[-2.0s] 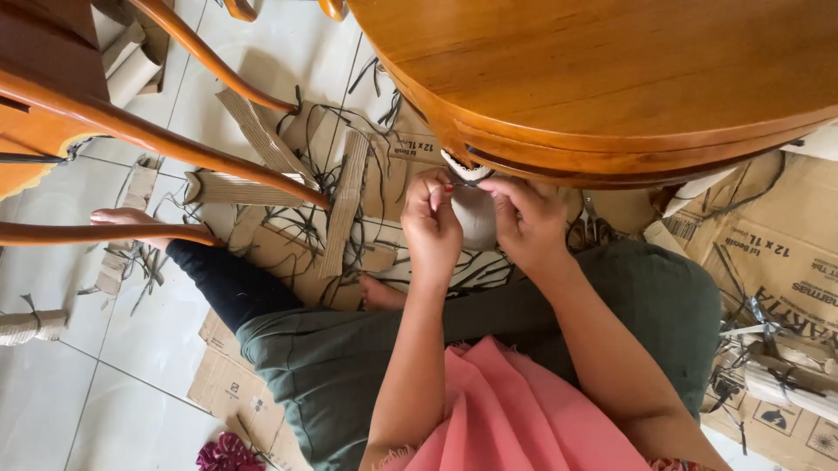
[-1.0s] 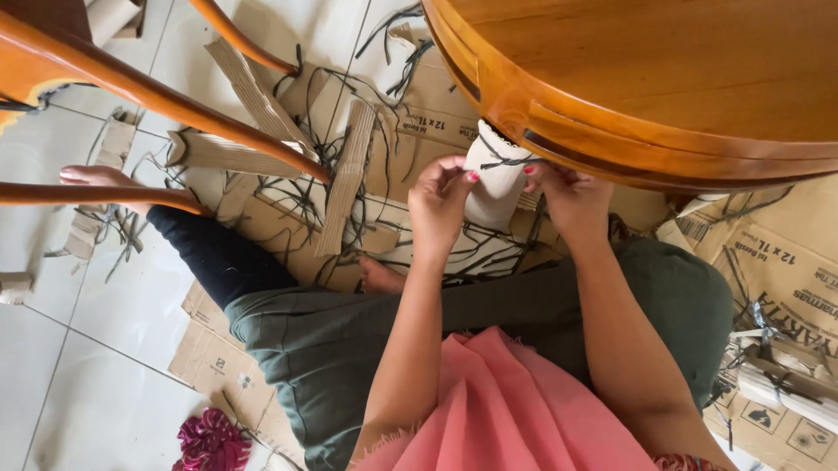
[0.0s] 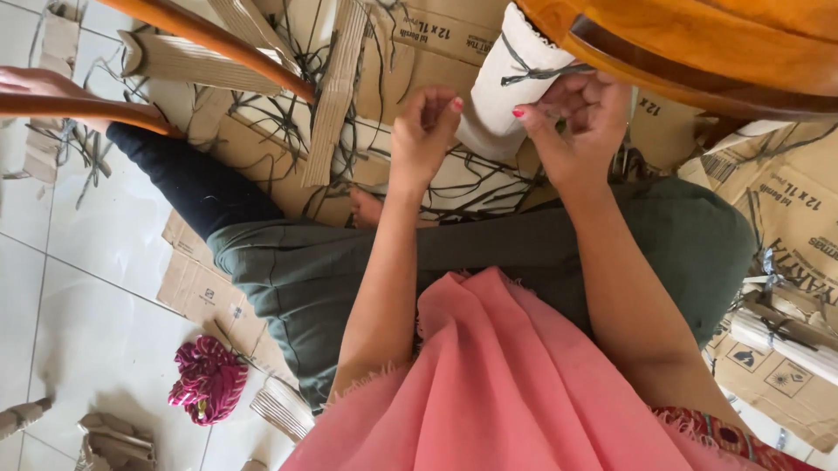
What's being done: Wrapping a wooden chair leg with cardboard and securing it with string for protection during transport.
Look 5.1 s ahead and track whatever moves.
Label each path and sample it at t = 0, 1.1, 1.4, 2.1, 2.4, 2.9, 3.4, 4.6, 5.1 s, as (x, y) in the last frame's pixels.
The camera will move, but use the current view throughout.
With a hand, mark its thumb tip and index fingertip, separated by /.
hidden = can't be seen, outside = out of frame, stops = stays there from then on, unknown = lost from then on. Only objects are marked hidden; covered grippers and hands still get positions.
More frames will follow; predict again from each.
dark raffia string: hidden (474, 185) (540, 133) (502, 109) (489, 85) (471, 50) (467, 6) (457, 122) (472, 125)
left hand: (456, 105)/(455, 99) (497, 157)/(505, 170) (537, 128)/(547, 141) (547, 107)/(491, 87) (549, 110)/(484, 80) (553, 114)/(493, 69) (469, 62)/(460, 40) (476, 105)/(499, 109) (498, 111)/(517, 119)
right hand: (525, 110)/(583, 74) (529, 109)/(594, 71) (555, 91)/(575, 100) (624, 78)/(634, 51) (628, 74)/(632, 49) (583, 70)/(577, 54) (572, 69)/(571, 55) (563, 114)/(567, 111) (560, 126)/(574, 134)

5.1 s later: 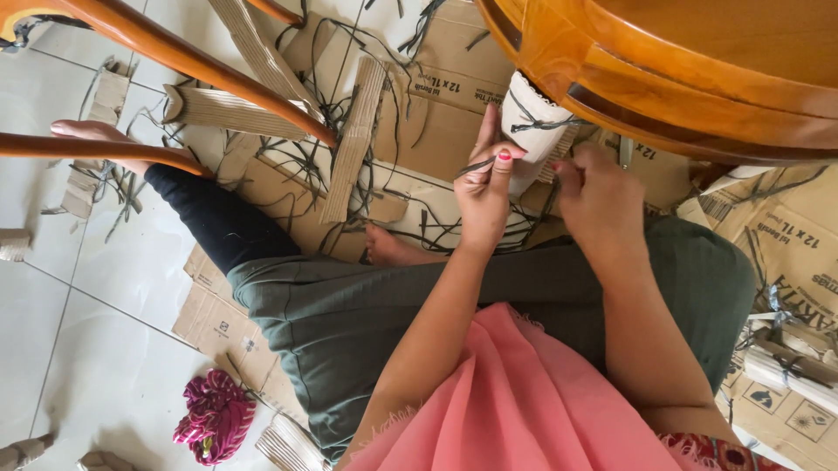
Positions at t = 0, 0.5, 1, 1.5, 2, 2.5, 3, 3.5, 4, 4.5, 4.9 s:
dark raffia string: (482, 164) (493, 172) (459, 166) (496, 171) (514, 164) (535, 162) (535, 155) (524, 145) (517, 167) (520, 151) (512, 140)
left hand: (505, 151)/(523, 158) (515, 153)/(529, 153) (471, 152)/(486, 138) (516, 167)/(512, 156) (529, 196)/(536, 204) (510, 160)/(525, 162) (529, 154)/(536, 164) (540, 169)/(551, 169) (538, 164)/(537, 166) (527, 150)/(536, 151) (512, 144)/(508, 128)
right hand: (562, 165)/(575, 172) (547, 183)/(538, 187) (521, 168)/(509, 175) (523, 174)/(515, 185) (513, 176)/(522, 183) (528, 163)/(525, 190) (520, 177)/(544, 217) (504, 189)/(531, 215) (537, 170)/(548, 164) (547, 162)/(531, 167) (543, 160)/(530, 154)

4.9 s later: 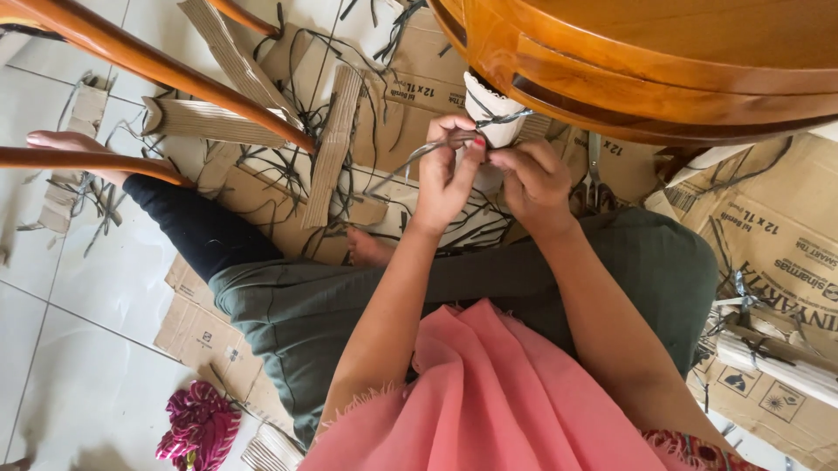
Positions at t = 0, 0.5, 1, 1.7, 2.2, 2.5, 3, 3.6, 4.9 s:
dark raffia string: (475, 136) (480, 149) (477, 148) (478, 153) (487, 159) (489, 156) (487, 147) stops
left hand: (475, 140)/(470, 125) (494, 166)/(475, 168) (478, 161)/(482, 162) (410, 146)/(408, 142) (430, 126)/(423, 113) (421, 118)/(415, 110) (468, 156)/(466, 143) (487, 151)/(484, 155) (495, 156)/(497, 153)
right hand: (506, 154)/(492, 149) (498, 156)/(497, 155) (495, 162)/(494, 160) (513, 152)/(511, 154) (495, 180)/(498, 199) (525, 157)/(521, 177) (512, 160)/(507, 168) (515, 159)/(517, 177) (502, 159)/(501, 150)

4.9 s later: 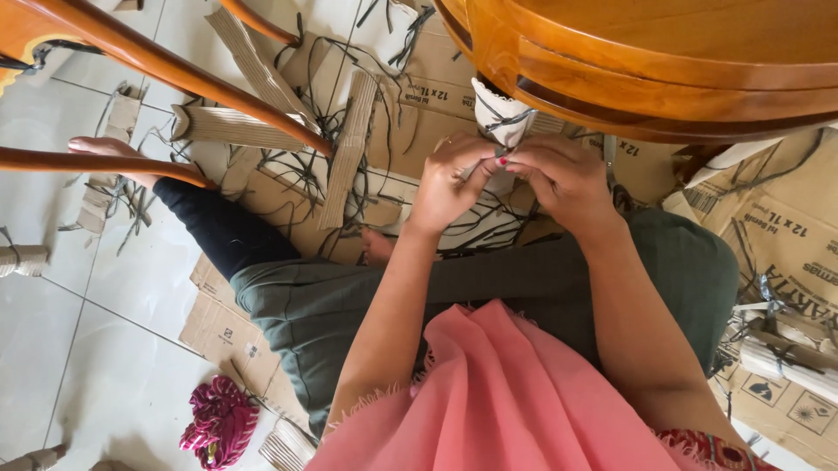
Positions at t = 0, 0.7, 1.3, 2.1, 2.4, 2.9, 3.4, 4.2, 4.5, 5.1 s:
dark raffia string: hidden hidden hidden hidden hidden hidden hidden (399, 211) (399, 211) (419, 197)
left hand: (506, 158)/(508, 155) (495, 148)/(491, 149) (481, 169)/(479, 137) (498, 166)/(486, 140) (498, 167)/(485, 138) (464, 155)/(460, 148) (471, 138)/(450, 126) (426, 241)/(434, 238) (426, 239)/(431, 225) (427, 243)/(436, 240)
right hand: (512, 160)/(511, 152) (511, 158)/(505, 154) (516, 165)/(504, 165) (514, 150)/(505, 161) (511, 150)/(503, 161) (524, 156)/(515, 161) (534, 167)/(530, 169) (456, 201)/(439, 191) (459, 196)/(447, 192) (465, 207)/(462, 190)

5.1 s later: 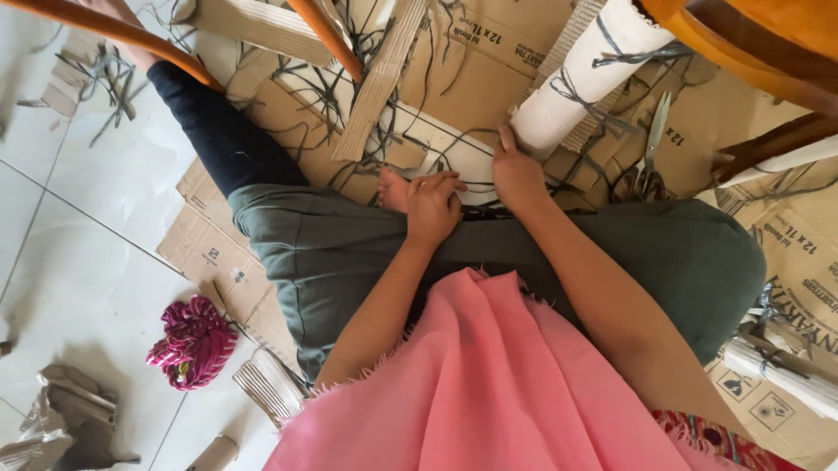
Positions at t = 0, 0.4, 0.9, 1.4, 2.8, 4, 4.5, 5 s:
dark raffia string: (478, 135) (517, 177) (607, 143) (521, 124) (591, 166) (547, 131) (548, 129) (539, 138)
left hand: (453, 193)/(463, 192) (504, 160)/(512, 170) (509, 159)/(516, 159) (482, 119)/(484, 110) (496, 151)/(503, 147) (531, 157)/(538, 158) (527, 142)/(532, 134) (517, 159)/(523, 157)
right hand: (500, 163)/(500, 144) (522, 195)/(511, 189) (630, 153)/(634, 147) (666, 97)/(669, 97) (582, 163)/(577, 163) (532, 158)/(530, 146) (538, 155)/(528, 155) (535, 162)/(527, 165)

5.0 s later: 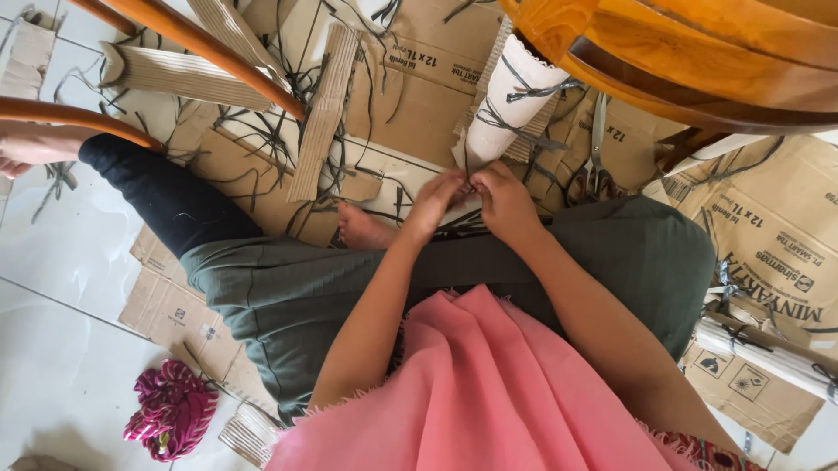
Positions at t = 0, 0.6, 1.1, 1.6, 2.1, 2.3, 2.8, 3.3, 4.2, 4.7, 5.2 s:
dark raffia string: (467, 173) (469, 179) (478, 176) (478, 169) (491, 163) (482, 173) (474, 162) (474, 158) (476, 164) (474, 161) (477, 157)
left hand: (463, 181)/(470, 176) (458, 169)/(469, 180) (452, 149)/(463, 163) (449, 143)/(460, 157) (483, 168)/(483, 157) (493, 182)/(491, 164) (473, 166)/(475, 164) (465, 152)/(467, 149) (473, 175)/(455, 150) (468, 174)/(454, 154) (474, 169)/(459, 163)
right hand: (481, 182)/(474, 185) (483, 185)/(478, 194) (518, 189)/(486, 184) (508, 173)/(497, 177) (502, 176)/(503, 183) (487, 179)/(486, 184) (484, 171)/(479, 165) (493, 166)/(480, 168) (492, 165)/(480, 168) (489, 165)/(483, 169) (485, 171)/(480, 171)

